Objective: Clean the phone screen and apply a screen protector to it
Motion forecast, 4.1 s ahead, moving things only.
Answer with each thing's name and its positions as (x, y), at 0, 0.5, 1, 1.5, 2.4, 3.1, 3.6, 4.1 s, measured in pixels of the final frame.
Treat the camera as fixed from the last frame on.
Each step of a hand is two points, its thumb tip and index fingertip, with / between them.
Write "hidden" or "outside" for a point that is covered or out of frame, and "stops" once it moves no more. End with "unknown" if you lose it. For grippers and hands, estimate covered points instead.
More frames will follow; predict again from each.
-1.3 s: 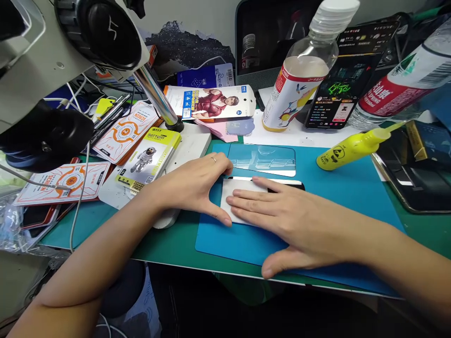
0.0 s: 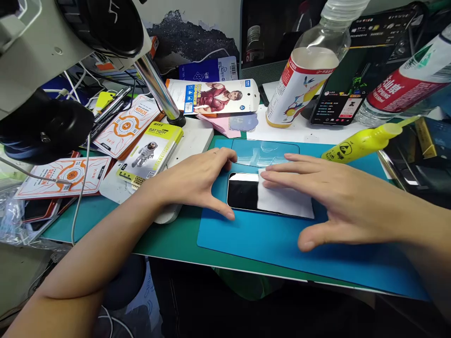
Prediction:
white cleaning wipe: (285, 196) (279, 194) (285, 194) (289, 190) (245, 184) (275, 192) (309, 192) (311, 194)
left hand: (240, 223)/(235, 168) (239, 223)/(234, 169) (240, 222)/(233, 171) (239, 223)/(232, 174) (239, 225)/(237, 169) (239, 224)/(237, 169) (237, 223)/(236, 169) (235, 217)/(240, 176)
right hand: (290, 243)/(259, 177) (292, 246)/(258, 192) (291, 246)/(261, 200) (280, 228)/(261, 195) (243, 261)/(225, 189) (276, 244)/(251, 192) (304, 201)/(298, 203) (325, 174)/(301, 192)

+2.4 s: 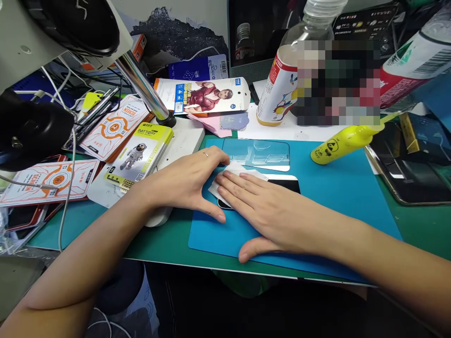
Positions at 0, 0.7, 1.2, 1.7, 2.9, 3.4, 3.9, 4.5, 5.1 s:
white cleaning wipe: (235, 183) (264, 190) (296, 189) (298, 191) (279, 187) (276, 199) (275, 193) (282, 198) (281, 190)
black smartphone: (259, 192) (257, 192) (259, 193) (260, 194) (249, 192) (250, 193) stops
left hand: (229, 224)/(227, 169) (229, 223)/(228, 168) (228, 223)/(227, 168) (227, 216)/(231, 175) (218, 200)/(230, 177) stops
right hand: (234, 261)/(216, 189) (266, 242)/(241, 191) (291, 199)/(286, 200) (311, 171)/(289, 190) (282, 197)/(264, 189) (275, 209)/(262, 194) (273, 226)/(258, 196) (277, 239)/(262, 201) (272, 226)/(260, 196)

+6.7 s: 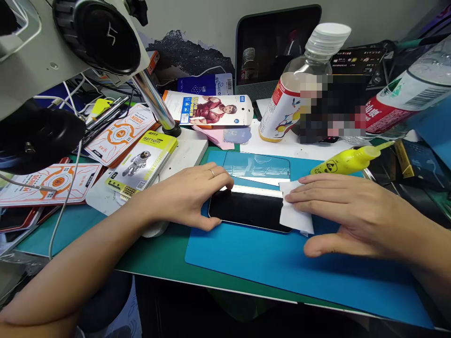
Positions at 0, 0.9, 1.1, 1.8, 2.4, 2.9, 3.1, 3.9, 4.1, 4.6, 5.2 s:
white cleaning wipe: (297, 207) (257, 200) (256, 199) (249, 213) (265, 204) (279, 197) (249, 193) (267, 210) (282, 215) (286, 206) (241, 189)
left hand: (219, 216)/(227, 193) (229, 222)/(243, 188) (224, 223)/(225, 185) (221, 233)/(224, 186) (225, 225)/(224, 190) (225, 225)/(224, 188) (226, 231)/(228, 179) (227, 234)/(226, 184) (224, 228)/(227, 184) (223, 218)/(226, 184) (231, 235)/(232, 172)
right hand: (299, 248)/(285, 211) (260, 254)/(240, 198) (257, 267)/(237, 200) (256, 311)/(231, 216) unknown

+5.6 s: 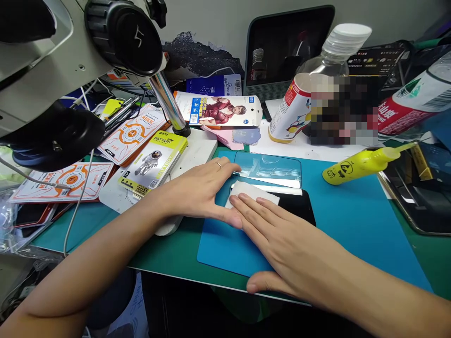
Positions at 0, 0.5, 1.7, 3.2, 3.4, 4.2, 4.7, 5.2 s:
white cleaning wipe: (251, 205) (302, 224) (305, 222) (276, 239) (274, 237) (274, 238) (288, 248) (275, 219)
left hand: (251, 229)/(242, 175) (236, 237)/(242, 181) (236, 225)/(242, 187) (236, 225)/(241, 186) (236, 226)/(241, 186) (235, 225)/(241, 186) (236, 224)/(242, 186) (237, 227)/(242, 186)
right hand: (240, 288)/(231, 209) (306, 305)/(289, 234) (319, 233)/(291, 216) (281, 256)/(266, 222) (277, 256)/(263, 221) (276, 257)/(264, 221) (293, 271)/(276, 231) (294, 284)/(267, 211)

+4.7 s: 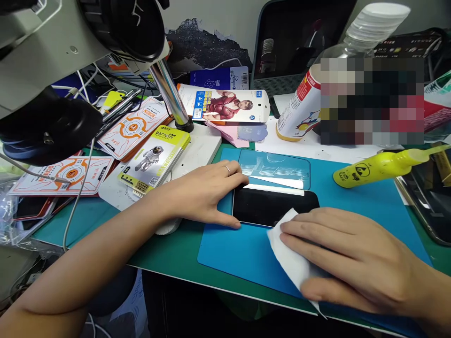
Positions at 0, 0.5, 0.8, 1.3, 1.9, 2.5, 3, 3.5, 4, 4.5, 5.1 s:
white cleaning wipe: (295, 255) (282, 223) (261, 212) (256, 210) (252, 206) (297, 207) (299, 214) (301, 222) (298, 226) (302, 223) (234, 200)
black smartphone: (276, 207) (275, 207) (275, 206) (274, 208) (275, 208) (273, 212) (270, 214) stops
left hand: (239, 225)/(246, 186) (240, 229)/(246, 186) (242, 230)/(246, 186) (243, 224)/(246, 188) (243, 225)/(258, 183) (238, 221)/(252, 193) (232, 222)/(244, 199) (233, 221)/(246, 196) (244, 245)/(251, 190) (236, 237)/(238, 187) (245, 234)/(240, 183)
right hand: (301, 280)/(282, 236) (301, 294)/(274, 214) (269, 295)/(253, 209) (252, 281)/(243, 206) (255, 280)/(240, 198) (314, 255)/(290, 197) unknown

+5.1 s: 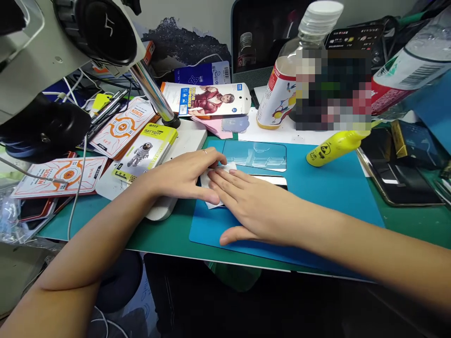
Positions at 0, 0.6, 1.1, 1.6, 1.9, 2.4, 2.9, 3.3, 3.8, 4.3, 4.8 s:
white cleaning wipe: (220, 184) (285, 208) (333, 214) (315, 199) stops
clear glass screen protector: (254, 156) (254, 156) (254, 156) (256, 154) (256, 155) (256, 155) (255, 156) (255, 155) (253, 155) (251, 159) (259, 175)
left hand: (224, 207)/(225, 169) (228, 178)/(225, 168) (235, 151)/(236, 140) (235, 160)/(238, 143) (231, 166)/(236, 138) (231, 164)/(237, 139) (234, 166)/(239, 136) (233, 162)/(241, 136) (232, 163)/(240, 138) (230, 168)/(239, 140) (229, 184)/(238, 155)
right hand: (221, 246)/(208, 185) (303, 244)/(272, 217) (305, 210)/(324, 208) (294, 176)/(284, 173) (285, 167)/(272, 151) (296, 159)/(269, 144) (304, 152)/(291, 114) (298, 155)/(291, 111) (274, 169)/(279, 118) (273, 175)/(279, 119) (278, 191)/(273, 132)

